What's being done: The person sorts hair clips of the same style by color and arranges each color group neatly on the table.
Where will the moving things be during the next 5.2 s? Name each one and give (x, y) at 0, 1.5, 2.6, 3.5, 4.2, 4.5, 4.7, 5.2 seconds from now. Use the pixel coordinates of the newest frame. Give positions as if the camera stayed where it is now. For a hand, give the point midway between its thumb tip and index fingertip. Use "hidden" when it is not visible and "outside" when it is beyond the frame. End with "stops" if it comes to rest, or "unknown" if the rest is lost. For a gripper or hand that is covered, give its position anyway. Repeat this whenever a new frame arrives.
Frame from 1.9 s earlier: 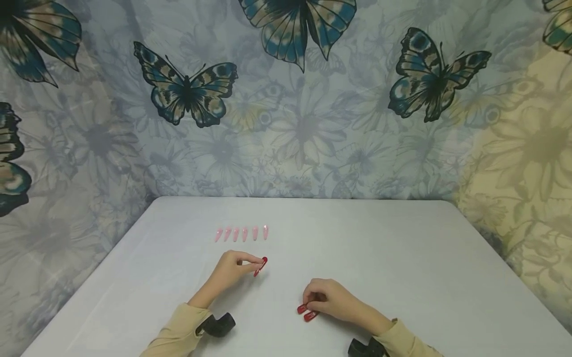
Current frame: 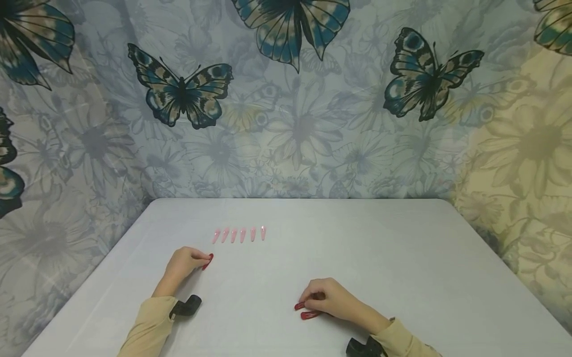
red hair clip: (301, 305) (279, 261) (221, 250) (216, 258) stops
right hand: (310, 305) (286, 260) (227, 251) (222, 260) (222, 262) (222, 262) (222, 261) (230, 251)

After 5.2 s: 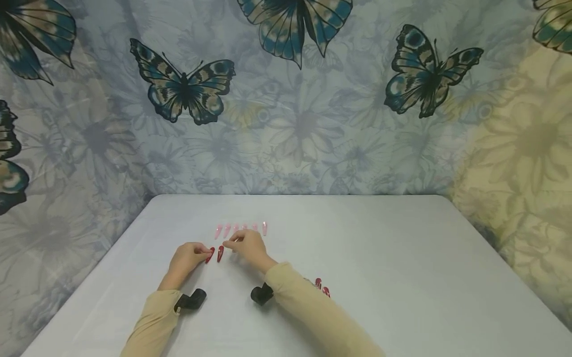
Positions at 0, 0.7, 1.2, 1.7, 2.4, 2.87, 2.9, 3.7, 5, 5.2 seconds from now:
red hair clip: (327, 304) (327, 304) (327, 304) (327, 304) hidden hidden hidden (327, 299) (308, 277) (300, 273)
right hand: (233, 246) (267, 246) (292, 267) (315, 290) (323, 301) (324, 303) (324, 302) (327, 292) (314, 278) (305, 272)

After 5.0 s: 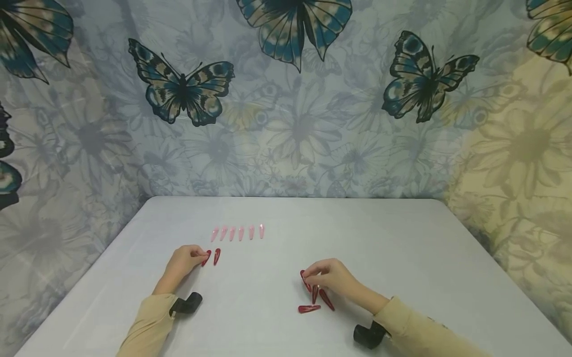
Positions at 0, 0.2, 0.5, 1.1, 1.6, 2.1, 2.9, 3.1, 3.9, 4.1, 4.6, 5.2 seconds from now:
red hair clip: (306, 281) (298, 277) (279, 270) (247, 238) (233, 249) (226, 255) stops
right hand: (312, 281) (303, 276) (285, 270) (254, 238) (240, 248) (234, 254) stops

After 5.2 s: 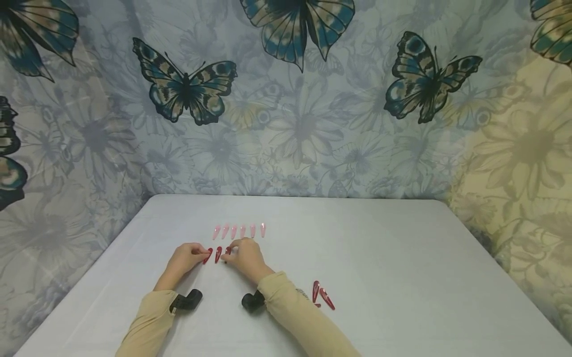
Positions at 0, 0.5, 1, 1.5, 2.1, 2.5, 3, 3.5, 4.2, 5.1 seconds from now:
red hair clip: (318, 305) (318, 305) (318, 305) (318, 305) (307, 309) (307, 311) (308, 307) (298, 303) (295, 287) (274, 272)
right hand: (232, 255) (251, 243) (281, 257) (297, 280) (314, 306) (317, 311) (316, 308) (308, 302) (302, 290) (281, 272)

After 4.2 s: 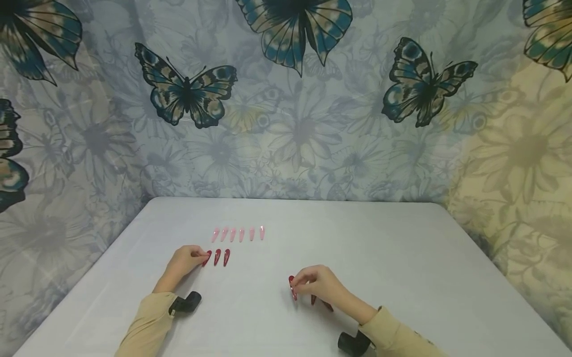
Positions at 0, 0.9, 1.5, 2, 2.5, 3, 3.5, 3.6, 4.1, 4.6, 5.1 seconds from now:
red hair clip: (293, 288) (273, 272) (249, 254) (241, 252) stops
right hand: (301, 291) (280, 274) (256, 255) (248, 254) (245, 256) (245, 257) (245, 257) (245, 257) (245, 258) (246, 261) (270, 269)

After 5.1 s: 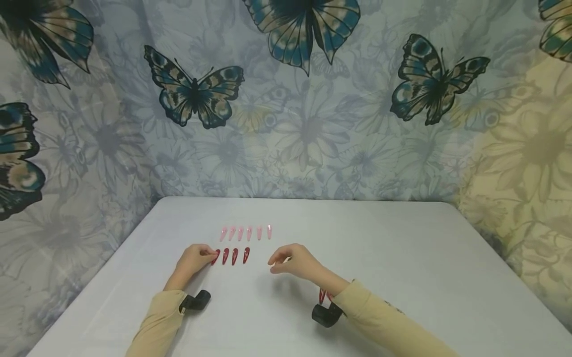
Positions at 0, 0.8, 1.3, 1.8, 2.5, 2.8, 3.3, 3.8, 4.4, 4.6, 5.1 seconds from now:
red hair clip: (322, 296) (322, 296) (322, 296) (323, 292) (320, 291) (321, 287) (320, 289) (319, 290) (297, 286) (288, 283) (267, 263)
right hand: (278, 269) (322, 279) (325, 287) (324, 287) (325, 292) (326, 289) (326, 289) (324, 288) (303, 281) (294, 277) (274, 260)

